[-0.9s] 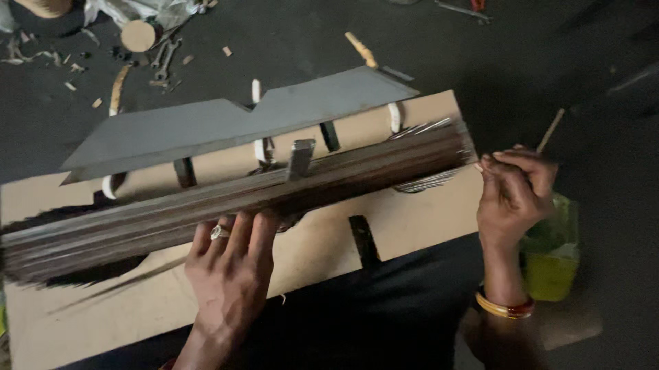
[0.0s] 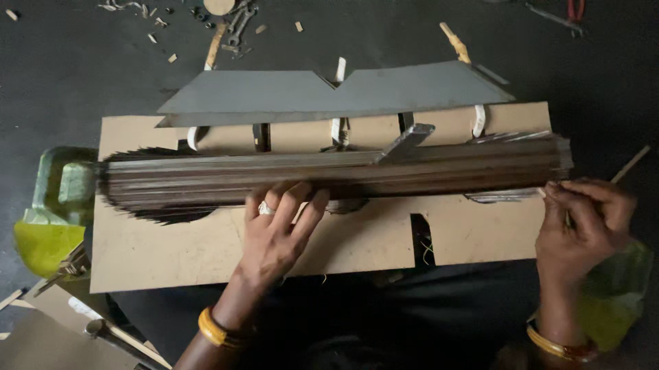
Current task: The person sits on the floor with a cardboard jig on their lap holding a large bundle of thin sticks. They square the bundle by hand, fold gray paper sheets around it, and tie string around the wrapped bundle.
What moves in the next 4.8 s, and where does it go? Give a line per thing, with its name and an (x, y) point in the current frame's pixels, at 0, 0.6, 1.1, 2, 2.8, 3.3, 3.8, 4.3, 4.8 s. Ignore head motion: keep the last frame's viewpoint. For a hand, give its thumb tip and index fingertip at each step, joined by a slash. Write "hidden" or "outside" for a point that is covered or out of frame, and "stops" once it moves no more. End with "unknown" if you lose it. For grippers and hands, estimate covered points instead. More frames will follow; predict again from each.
gray notched sheet with angled ends: (335, 100) (335, 100) (335, 100) (335, 100) (336, 93) (336, 87) (353, 42) (476, 50) (368, 193)
left hand: (308, 210)/(318, 191) (228, 210)/(240, 198) (234, 220)/(235, 203) (275, 119)/(270, 30) (284, 125)/(274, 75) (274, 117)/(272, 66) (257, 83)/outside (410, 211)/(328, 143) unknown
right hand: (549, 191)/(552, 195) (539, 194)/(537, 198) (526, 194)/(523, 204) (426, 109)/(429, 24) (406, 119)/(391, 55) (405, 114)/(389, 50) (448, 74)/outside outside/(561, 56) (390, 203)/(377, 217)

